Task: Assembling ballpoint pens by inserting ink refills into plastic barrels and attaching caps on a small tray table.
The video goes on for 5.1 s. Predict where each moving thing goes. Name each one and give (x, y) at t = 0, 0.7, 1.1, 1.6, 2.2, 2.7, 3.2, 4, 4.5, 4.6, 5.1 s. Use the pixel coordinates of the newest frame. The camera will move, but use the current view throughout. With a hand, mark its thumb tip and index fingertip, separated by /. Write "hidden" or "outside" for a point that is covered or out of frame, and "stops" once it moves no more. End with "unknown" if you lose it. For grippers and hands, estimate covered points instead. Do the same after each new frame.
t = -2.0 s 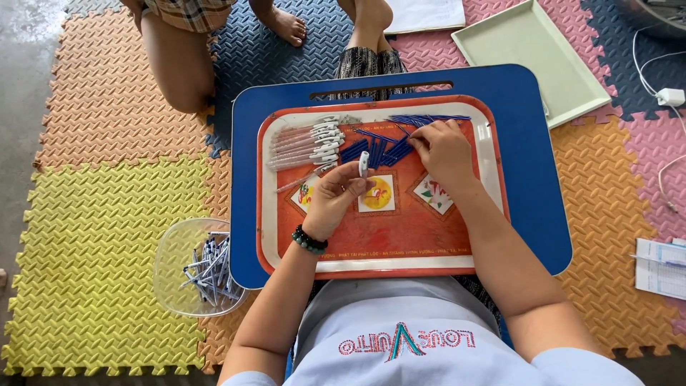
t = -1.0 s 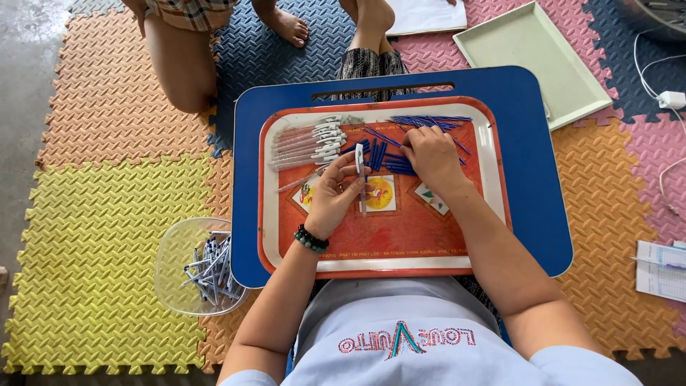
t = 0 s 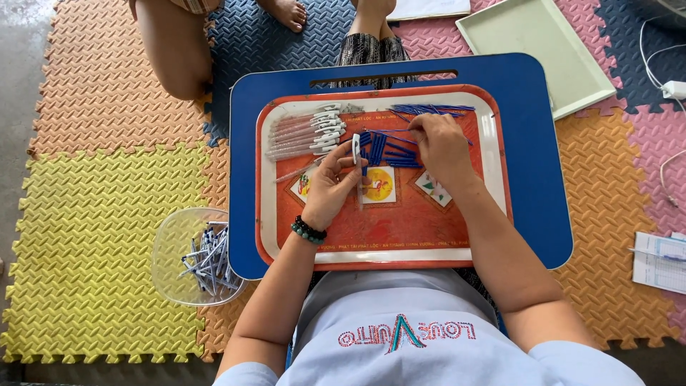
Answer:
clear pen barrel with white clip: (358, 167) (364, 178) (369, 182) (363, 170) (363, 177) (370, 183) (371, 181) stops
left hand: (358, 170)/(350, 141) (366, 180)/(366, 151) (371, 184)/(376, 156) (365, 177)/(354, 136) (365, 179)/(350, 136) (371, 187)/(369, 147) (372, 188)/(376, 153) (372, 180)/(378, 164) (370, 180)/(373, 164) stops
right hand: (412, 133)/(411, 130) (418, 122)/(413, 123) (400, 135)/(394, 130) (403, 143)/(402, 137) (412, 127)/(410, 123) (401, 136)/(403, 135) (404, 134)/(407, 136) (398, 139)/(396, 140) (392, 147)/(392, 154) stops

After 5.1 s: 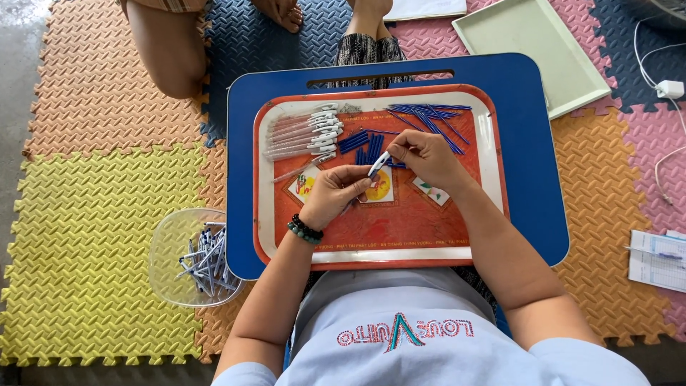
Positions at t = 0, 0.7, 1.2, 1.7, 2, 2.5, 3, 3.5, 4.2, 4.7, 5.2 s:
clear pen barrel with white clip: (370, 176) (371, 177) (354, 168) (196, 235) hidden hidden hidden hidden hidden hidden hidden
clear pen barrel with white clip: (302, 167) (302, 167) (302, 167) (302, 167) (302, 167) (304, 165) (369, 169) (358, 160) (351, 154) (361, 169) (355, 160)
thin blue ink refill: (388, 132) (388, 132) (388, 132) (388, 132) (388, 132) (388, 132) (388, 132) (389, 133) (388, 128) (408, 128) hidden
left hand: (368, 182)/(370, 167) (371, 185)/(372, 170) (355, 178)/(353, 157) (200, 235)/(194, 231) (218, 181)/(217, 173) (301, 172)/(308, 158) (370, 178)/(369, 162) (362, 173)/(357, 158) (353, 169)/(348, 155) (361, 180)/(362, 164) (355, 173)/(353, 155)
right hand: (389, 144)/(389, 154) (384, 144)/(397, 168) (381, 148)/(381, 161) (343, 246)/(348, 239) (348, 241)/(351, 235) (372, 176)/(373, 170) (384, 131)/(390, 125) (395, 131)/(394, 129) (408, 126)/(405, 130) (420, 116)/(430, 102) (399, 153)/(401, 147)

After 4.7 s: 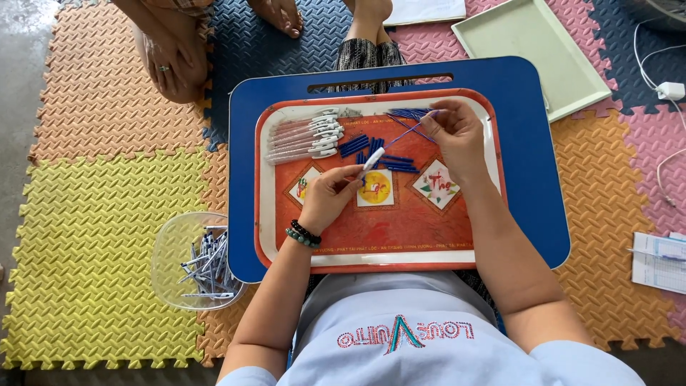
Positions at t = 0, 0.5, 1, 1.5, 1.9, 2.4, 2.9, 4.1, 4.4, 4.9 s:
clear pen barrel with white clip: (362, 173) (356, 164) (359, 166) (362, 173) (365, 173) (367, 173) (367, 174) (366, 175) (366, 173) (191, 185)
short blue plastic tube: (399, 159) (398, 159) (391, 141) (394, 144) (397, 142) (394, 147) hidden hidden hidden hidden
left hand: (362, 183)/(363, 167) (356, 177)/(354, 158) (360, 179)/(359, 162) (363, 182)/(363, 168) (361, 183)/(364, 170) (363, 184)/(364, 173) (364, 182)/(365, 173) (365, 183)/(366, 174) (364, 183)/(365, 173) (202, 194)/(193, 186)
right hand: (420, 120)/(430, 105) (400, 156)/(402, 150) (396, 144)/(397, 140) (400, 141)/(400, 136) (406, 136)/(405, 129) (399, 141)/(397, 140) (391, 149)/(389, 147) (387, 143)/(392, 163) (385, 140)/(387, 160) (340, 158)/(341, 147)

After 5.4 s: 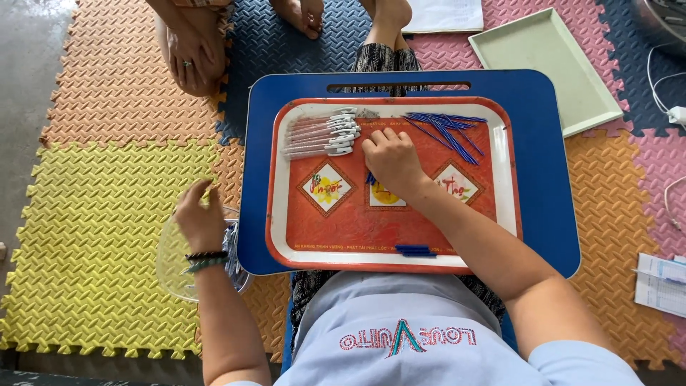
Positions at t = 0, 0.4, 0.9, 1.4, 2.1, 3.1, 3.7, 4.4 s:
clear pen barrel with white clip: (318, 153) (318, 153) (322, 156) (383, 179) (377, 178) (374, 176) (380, 177) (358, 158)
thin blue ink refill: (431, 134) (431, 134) (431, 134) (428, 134) (424, 134) (408, 145) (404, 145) hidden
left hand: (214, 190)/(211, 182) (316, 151)/(318, 144) (321, 159)/(318, 152) (384, 188)/(386, 176) (378, 182)/(379, 169) (376, 181)/(375, 168) (380, 186)/(381, 172) (358, 167)/(358, 153)
right hand: (366, 153)/(370, 154) (373, 157)/(381, 153) (393, 167)/(391, 160) (410, 140)/(413, 129) (426, 137)/(425, 134) (417, 143)/(416, 144) (403, 139)/(403, 136) (410, 252)/(410, 237)

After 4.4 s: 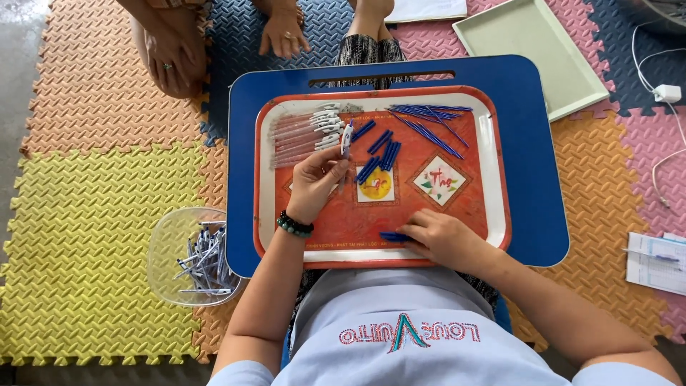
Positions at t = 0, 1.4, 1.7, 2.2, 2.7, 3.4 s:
clear pen barrel with white clip: (344, 153) (353, 168) (357, 171) (339, 152) (350, 161) (358, 168)
left hand: (345, 163)/(344, 149) (356, 169)/(357, 157) (358, 172)/(359, 162) (341, 156)/(340, 143) (355, 166)/(352, 152) (362, 174)/(362, 164)
right hand: (403, 245)/(403, 231) (387, 129)/(380, 128) (384, 132)/(379, 130) (393, 123)/(389, 121) stops

